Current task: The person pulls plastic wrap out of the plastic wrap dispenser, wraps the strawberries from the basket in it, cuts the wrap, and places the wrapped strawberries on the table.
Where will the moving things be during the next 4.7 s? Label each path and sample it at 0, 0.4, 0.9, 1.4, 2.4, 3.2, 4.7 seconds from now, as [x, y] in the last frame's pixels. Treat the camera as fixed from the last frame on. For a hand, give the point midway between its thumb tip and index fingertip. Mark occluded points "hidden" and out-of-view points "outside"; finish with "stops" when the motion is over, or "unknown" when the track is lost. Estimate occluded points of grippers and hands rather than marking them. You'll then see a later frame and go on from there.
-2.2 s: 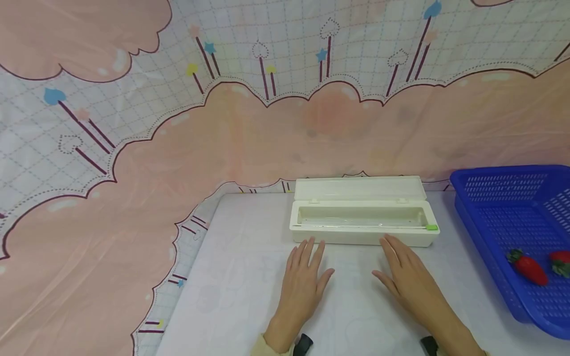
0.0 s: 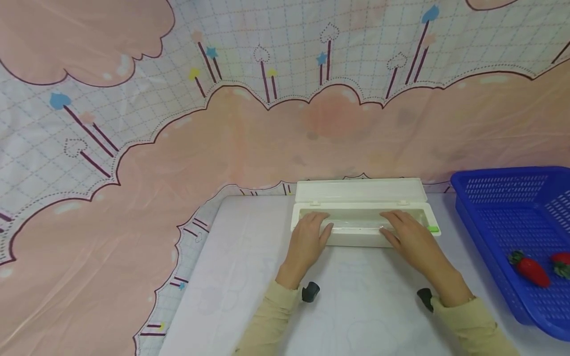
left hand: [324, 220] [328, 218] [332, 217] [337, 217] [340, 220] [334, 216] [326, 220]
right hand: [375, 222] [375, 220] [374, 220] [373, 224] [373, 214] [373, 208] [375, 207]

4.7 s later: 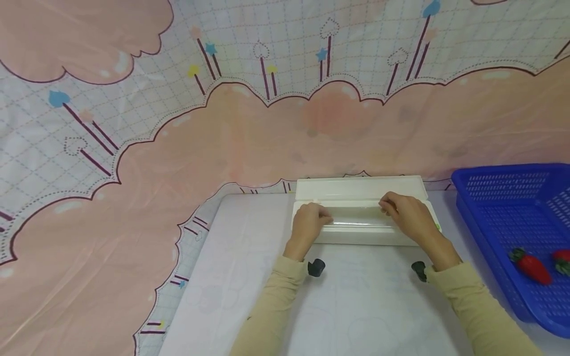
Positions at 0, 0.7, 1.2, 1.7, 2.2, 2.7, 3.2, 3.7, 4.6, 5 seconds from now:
left hand: [326, 218] [315, 209] [306, 207] [301, 207] stops
right hand: [375, 205] [375, 208] [377, 210] [376, 213] [378, 214] [382, 218] [386, 215] [387, 210] [392, 213] [397, 212]

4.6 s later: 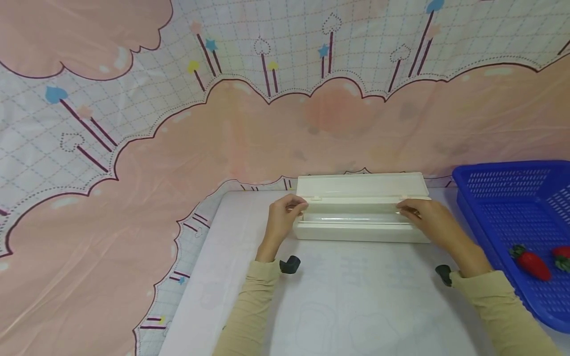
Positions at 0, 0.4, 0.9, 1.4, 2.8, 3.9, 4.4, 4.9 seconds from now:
clear plastic wrap: [355, 212] [357, 212] [360, 210] [361, 208] [363, 201] [364, 199] stops
left hand: [300, 204] [300, 204] [299, 199] [296, 198] [294, 189] [290, 186] stops
right hand: [392, 211] [398, 209] [402, 202] [404, 200] [413, 192] [420, 187] [424, 184] [428, 182]

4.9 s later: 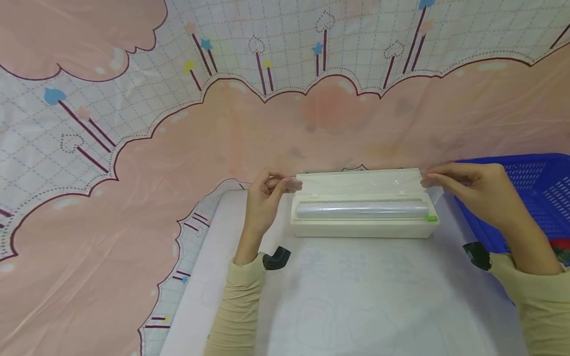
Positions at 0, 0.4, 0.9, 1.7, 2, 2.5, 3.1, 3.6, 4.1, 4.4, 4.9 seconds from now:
clear plastic wrap: [362, 192] [363, 190] [363, 189] [364, 190] [364, 191] [365, 191] [365, 202] [365, 220] [365, 239] [363, 253] [362, 264]
left hand: [284, 180] [281, 178] [278, 176] [273, 176] [271, 175] [269, 177] [268, 193] [269, 207] [272, 227] [281, 242] [289, 264]
right hand: [423, 177] [430, 172] [436, 171] [444, 171] [446, 171] [450, 171] [451, 190] [446, 213] [435, 243] [427, 262] [418, 283]

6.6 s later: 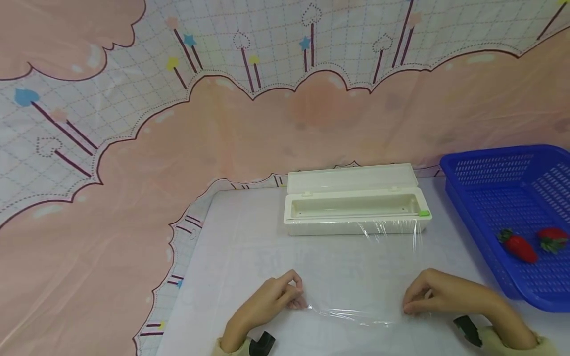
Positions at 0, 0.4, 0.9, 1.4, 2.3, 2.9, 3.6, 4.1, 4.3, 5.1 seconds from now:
left hand: [296, 290] [298, 300] [299, 313] [294, 322] [299, 316] [296, 324] [303, 326] stops
right hand: [401, 311] [402, 317] [407, 327] [400, 321] [406, 331] [414, 335] [409, 333] [409, 331] [413, 328] [435, 295]

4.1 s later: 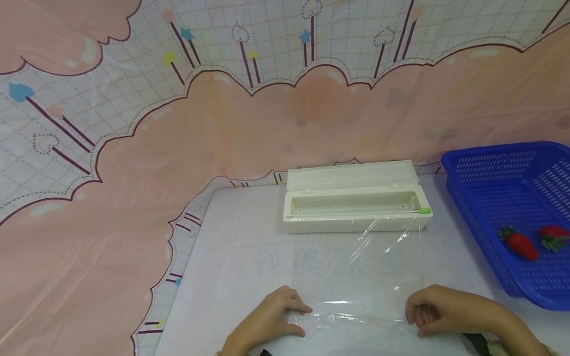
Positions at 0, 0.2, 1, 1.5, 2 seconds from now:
right hand: [409, 329] [413, 326] [435, 293] [455, 267] [472, 249]

